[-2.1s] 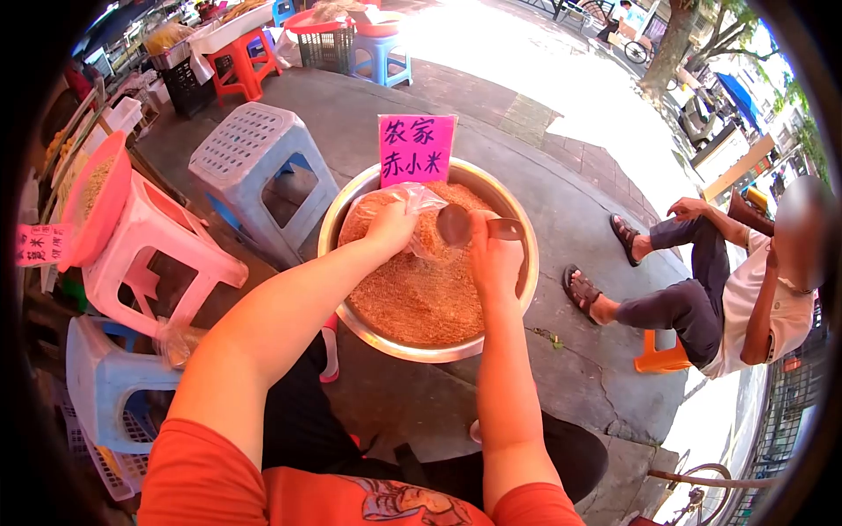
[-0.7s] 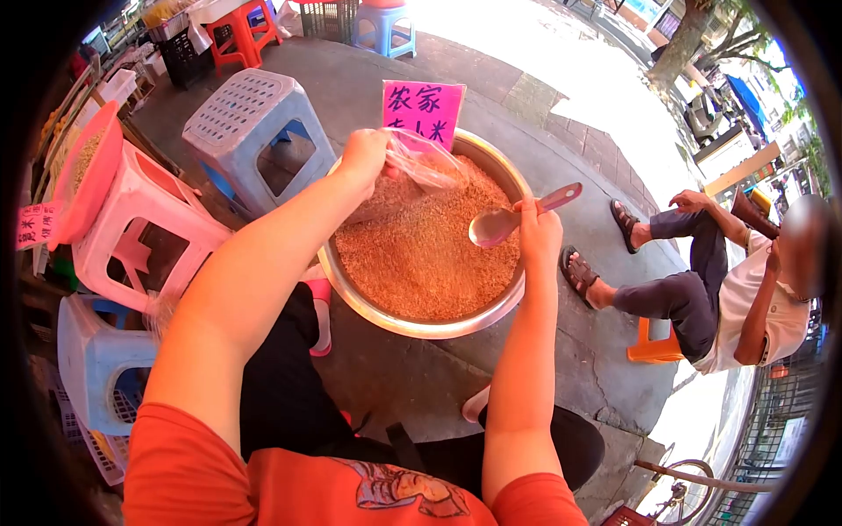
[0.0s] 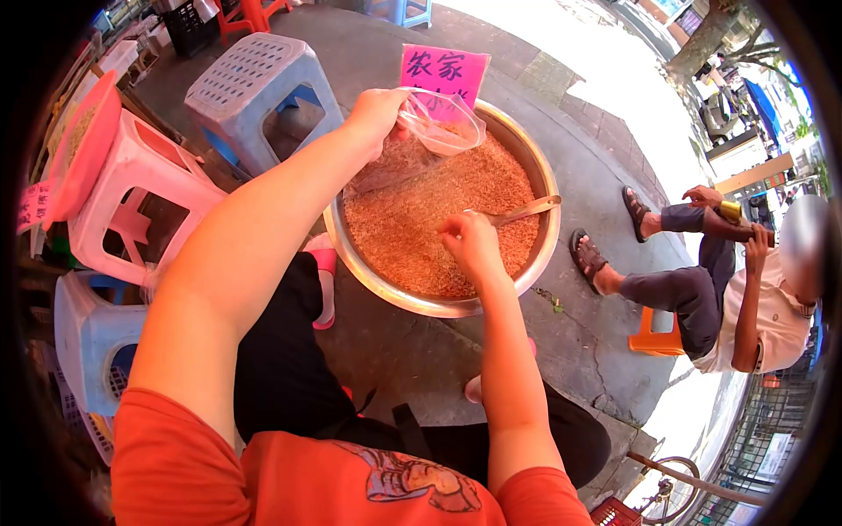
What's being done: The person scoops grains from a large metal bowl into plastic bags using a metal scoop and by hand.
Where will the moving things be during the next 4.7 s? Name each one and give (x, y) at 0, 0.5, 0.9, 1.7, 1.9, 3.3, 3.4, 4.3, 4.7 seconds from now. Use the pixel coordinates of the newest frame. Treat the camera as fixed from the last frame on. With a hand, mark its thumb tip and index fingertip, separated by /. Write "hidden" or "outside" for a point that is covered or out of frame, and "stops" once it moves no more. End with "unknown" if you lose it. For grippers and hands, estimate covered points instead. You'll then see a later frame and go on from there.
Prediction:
right hand: (446, 236)/(446, 234) (429, 250)/(431, 243) (440, 232)/(448, 231) (459, 202)/(459, 212) (452, 203)/(453, 212) (407, 267)/(410, 262) (464, 233)/(472, 236) (405, 270)/(405, 267) (401, 258)/(393, 253)

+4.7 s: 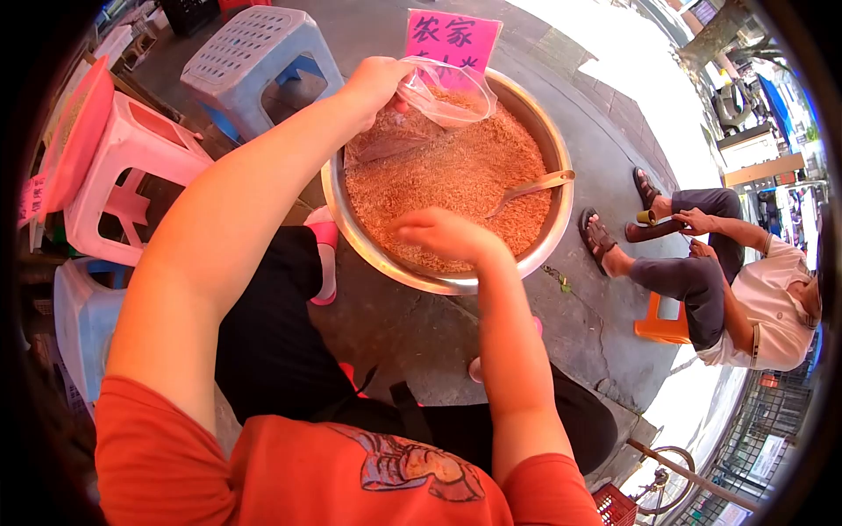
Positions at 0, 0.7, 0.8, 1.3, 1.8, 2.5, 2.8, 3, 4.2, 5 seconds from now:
metal scoop: (522, 189) (522, 189) (522, 189) (522, 189) (522, 189) (528, 170) (500, 129) (503, 158) (534, 149) (540, 140)
left hand: (413, 68)/(409, 82) (411, 70)/(408, 85) (412, 71)/(409, 86) (421, 73)/(419, 88) (421, 72)/(417, 85) (377, 68)/(383, 80) (377, 64)/(386, 73) (371, 71)/(383, 79) (377, 71)/(394, 71) (392, 71)/(408, 70)
right hand: (406, 231)/(397, 225) (455, 207)/(450, 223) (428, 242)/(434, 259) (476, 182)/(471, 182) (470, 175)/(472, 165) (555, 161)/(564, 152) (499, 160)/(499, 158) (483, 187)/(484, 182) (531, 174)/(532, 158) (518, 143)/(514, 138)

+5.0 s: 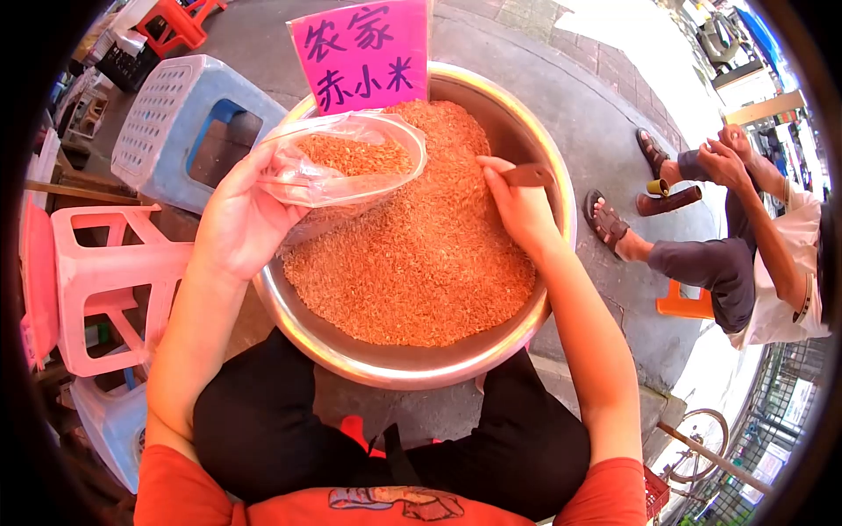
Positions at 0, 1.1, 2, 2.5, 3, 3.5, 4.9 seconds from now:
left hand: (266, 143)/(294, 126) (261, 151)/(282, 146) (267, 148)/(292, 148) (266, 152)/(288, 151) (265, 150)/(290, 145) (266, 154)/(283, 156) (277, 149)/(295, 149)
right hand: (489, 171)/(484, 162) (491, 246)/(510, 226) (434, 216)/(429, 199) (440, 249)/(447, 222) (474, 253)/(490, 238) (463, 241)/(454, 223) (506, 248)/(494, 228)

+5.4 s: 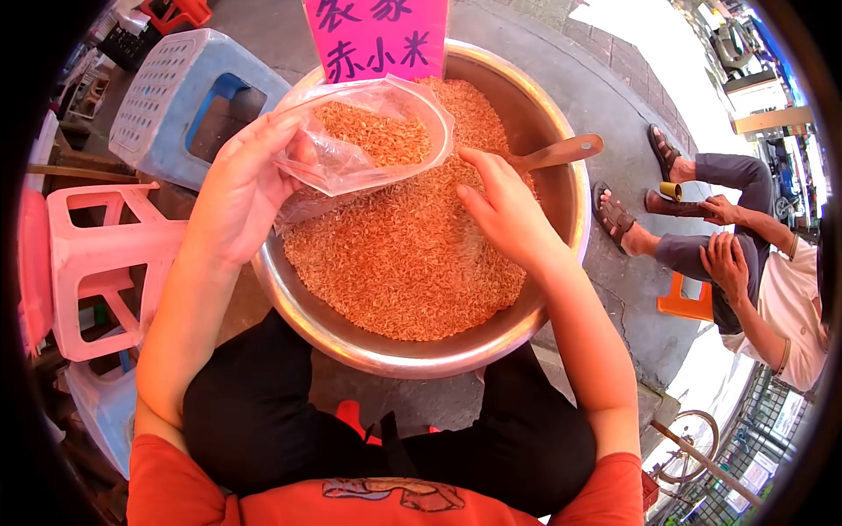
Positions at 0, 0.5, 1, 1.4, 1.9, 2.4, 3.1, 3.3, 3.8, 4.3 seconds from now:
clear plastic bag of grain: (364, 145) (366, 140) (363, 135) (382, 140) (356, 146) (368, 153) (358, 158) stops
metal scoop: (545, 156) (545, 156) (527, 180) (541, 196) (534, 191) (543, 201) (531, 197) (551, 191) (597, 186) (528, 197)
left hand: (289, 119)/(307, 122) (291, 120)/(314, 128) (317, 152)/(318, 151) (368, 172)/(352, 176) (389, 201)/(381, 208) (380, 211)/(380, 221) (380, 217)/(381, 226) (380, 218)/(381, 227) (383, 215)/(387, 224) (376, 212)/(386, 216)
right hand: (466, 191)/(468, 154) (521, 199)/(523, 186) (504, 164)/(507, 160) (516, 180)/(502, 194) (514, 166)/(511, 127) (508, 190)/(501, 200) (531, 193)/(528, 142) (531, 174)/(530, 167) (615, 155)/(576, 153) (510, 186)/(512, 180)

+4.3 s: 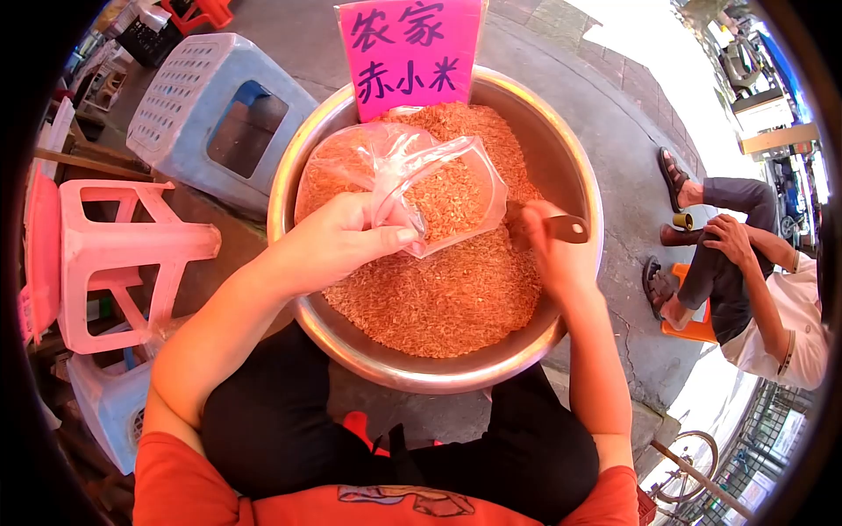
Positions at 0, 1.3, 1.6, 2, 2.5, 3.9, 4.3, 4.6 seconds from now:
clear plastic bag of grain: (397, 184) (419, 183) (417, 183) (412, 184) (418, 183) (412, 187) stops
metal scoop: (546, 225) (569, 243) (605, 221) (603, 245) (611, 246) (560, 231) (613, 224) (611, 240)
left hand: (410, 237)/(418, 240) (409, 234)/(409, 241) (408, 232)/(408, 242) (420, 240)/(426, 249) (421, 209)/(427, 229) (444, 254)/(429, 260) stops
right hand: (530, 213)/(531, 207) (542, 220)/(539, 200) (585, 195)/(580, 183) (581, 218)/(585, 199) (583, 227)/(587, 197) (530, 221)/(529, 219) (597, 201)/(575, 192) (587, 215)/(593, 190)

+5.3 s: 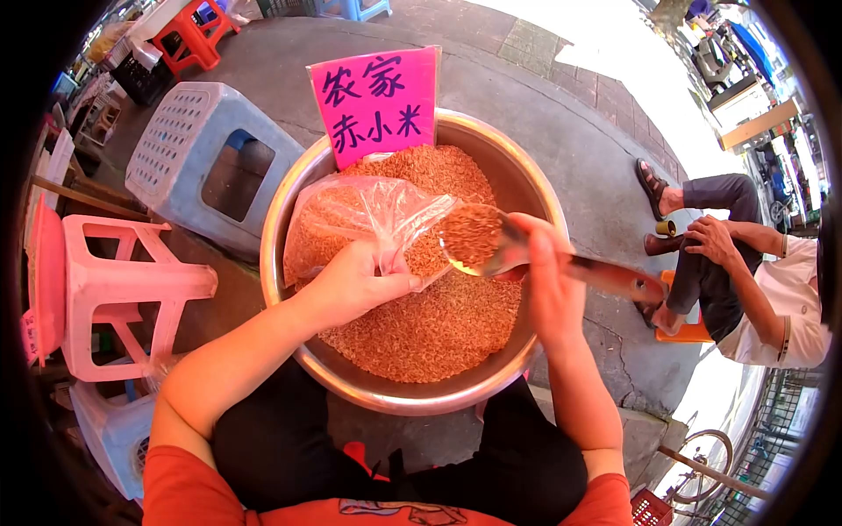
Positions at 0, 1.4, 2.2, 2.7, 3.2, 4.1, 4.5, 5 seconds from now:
clear plastic bag of grain: (371, 229) (380, 229) (357, 227) (337, 246) (263, 223) (319, 225) (323, 210) (327, 201)
metal scoop: (542, 258) (514, 261) (544, 276) (481, 317) (481, 317) (472, 250) (504, 213) (488, 207)
left hand: (414, 284)/(403, 286) (417, 285)/(404, 291) (411, 276)/(402, 283) (302, 234)/(310, 272) (179, 177)/(190, 213) (277, 218)/(286, 223) (273, 209)/(280, 217) (277, 197)/(285, 209)
right hand: (529, 236)/(514, 222) (499, 256)/(501, 248) (518, 240)/(520, 226) (541, 232)/(562, 193) (352, 108)/(367, 128) (478, 255)/(487, 249) (501, 202)/(501, 199) (457, 203)/(453, 193)

